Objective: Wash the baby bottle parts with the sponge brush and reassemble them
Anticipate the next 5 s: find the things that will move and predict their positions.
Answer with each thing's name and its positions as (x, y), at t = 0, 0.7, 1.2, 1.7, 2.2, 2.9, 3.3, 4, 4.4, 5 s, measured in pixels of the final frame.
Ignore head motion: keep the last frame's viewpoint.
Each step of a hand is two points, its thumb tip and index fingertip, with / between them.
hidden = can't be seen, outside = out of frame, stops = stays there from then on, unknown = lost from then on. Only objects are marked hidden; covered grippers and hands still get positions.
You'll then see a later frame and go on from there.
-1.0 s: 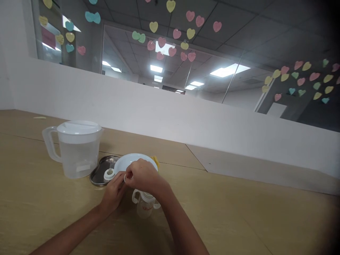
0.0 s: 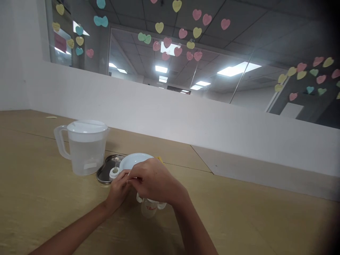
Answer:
round translucent bottle straw insert: hidden (132, 177) (135, 176) (132, 178) (133, 175) (133, 170) (129, 169) (142, 167) (139, 171) (175, 157)
thin wire cleaning brush: hidden hidden (134, 175) (133, 170) (147, 158) (148, 166) (146, 167) (142, 169) stops
clear baby bottle with white handles: (149, 206) (149, 206) (149, 206) (149, 206) (149, 206) (149, 206) (149, 206) (149, 206) (149, 206) (149, 196)
left hand: (131, 178)/(136, 177) (133, 178)/(137, 176) (133, 178)/(138, 176) (134, 177)/(138, 176) (133, 177)/(137, 176) (134, 175)/(136, 174) (132, 175)/(136, 175) (138, 186)/(144, 180) (150, 205)/(151, 182) (149, 202)/(148, 181)
right hand: (135, 180)/(136, 188) (136, 176)/(133, 184) (137, 175)/(135, 182) (149, 164)/(146, 168) (160, 146)/(161, 147) (159, 158)/(159, 155) (129, 176)/(129, 171) (146, 168)/(148, 173) (142, 173)/(141, 177) (172, 158)/(169, 158)

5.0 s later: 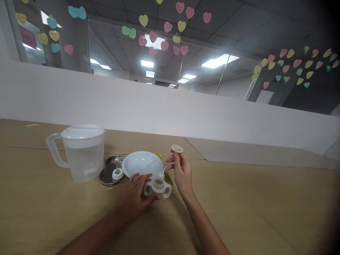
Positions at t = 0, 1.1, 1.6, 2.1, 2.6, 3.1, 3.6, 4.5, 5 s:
round translucent bottle straw insert: (177, 150) (164, 176) (158, 181) (158, 181) (158, 181) (158, 181) hidden hidden hidden
white bottle collar with nipple: (117, 173) (117, 173) (117, 173) (118, 169) (150, 200) (145, 194) (153, 191) (163, 180) (158, 184)
left hand: (156, 195)/(152, 176) (157, 196)/(154, 177) (115, 162)/(118, 161) (116, 165)/(114, 167) (138, 202)/(139, 195) (139, 178)/(141, 184) (141, 182)/(145, 186) (155, 198)/(151, 175) (153, 196)/(152, 175)
right hand: (174, 152)/(170, 152) (163, 180)/(162, 173) (166, 183)/(164, 175) unknown

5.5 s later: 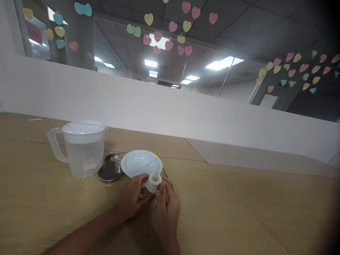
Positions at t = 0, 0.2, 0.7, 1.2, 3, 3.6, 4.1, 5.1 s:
left hand: (152, 193)/(150, 177) (153, 195)/(152, 175) (154, 195)/(152, 176) (152, 195)/(150, 176) (153, 196)/(149, 173) (152, 194)/(148, 172) (134, 175)/(133, 160) (116, 163)/(115, 157)
right hand: (163, 185)/(157, 182) (164, 186)/(159, 184) (164, 189)/(160, 184) (165, 192)/(160, 190) (155, 187)/(160, 176) (153, 186)/(159, 178) (154, 189)/(160, 177) (155, 191)/(161, 177)

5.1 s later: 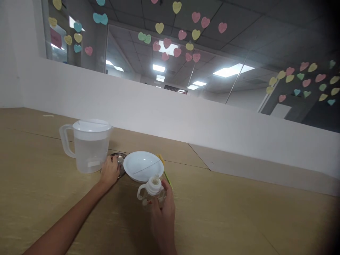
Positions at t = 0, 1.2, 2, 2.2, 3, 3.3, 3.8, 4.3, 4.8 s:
white bottle collar with nipple: (155, 183) (151, 185) (150, 184) (150, 184) (150, 183) (150, 182) (148, 183) (148, 185) (148, 189)
clear baby bottle with white handles: (151, 196) (151, 196) (148, 196) (148, 196) (150, 194) (150, 193) (146, 191) (145, 192) (146, 195)
clear dome bottle cap: (120, 164) (152, 180) (151, 179) (151, 179) (151, 179) (151, 178) (148, 180) (151, 180) (151, 185)
left hand: (118, 162)/(118, 156) (143, 187)/(150, 174) (144, 186)/(147, 169) (143, 186)/(147, 170) (144, 187)/(147, 171) (143, 189)/(145, 171) (145, 195)/(144, 174) (145, 196)/(146, 177) (146, 198)/(146, 183)
right hand: (155, 193)/(161, 180) (147, 193)/(157, 178) (149, 191)/(155, 181) (149, 191)/(154, 181) (146, 186)/(149, 186) (149, 188)/(154, 173) (147, 188)/(153, 171) (149, 191)/(157, 174) (151, 191)/(157, 175)

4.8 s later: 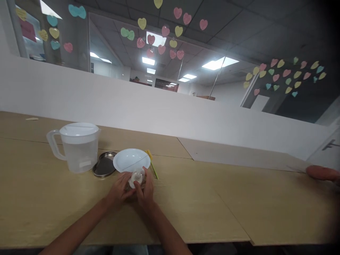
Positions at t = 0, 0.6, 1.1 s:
clear dome bottle cap: (138, 176) (145, 175) (154, 177)
right hand: (137, 181)/(143, 168) (141, 184)/(150, 168) (149, 181)/(160, 170)

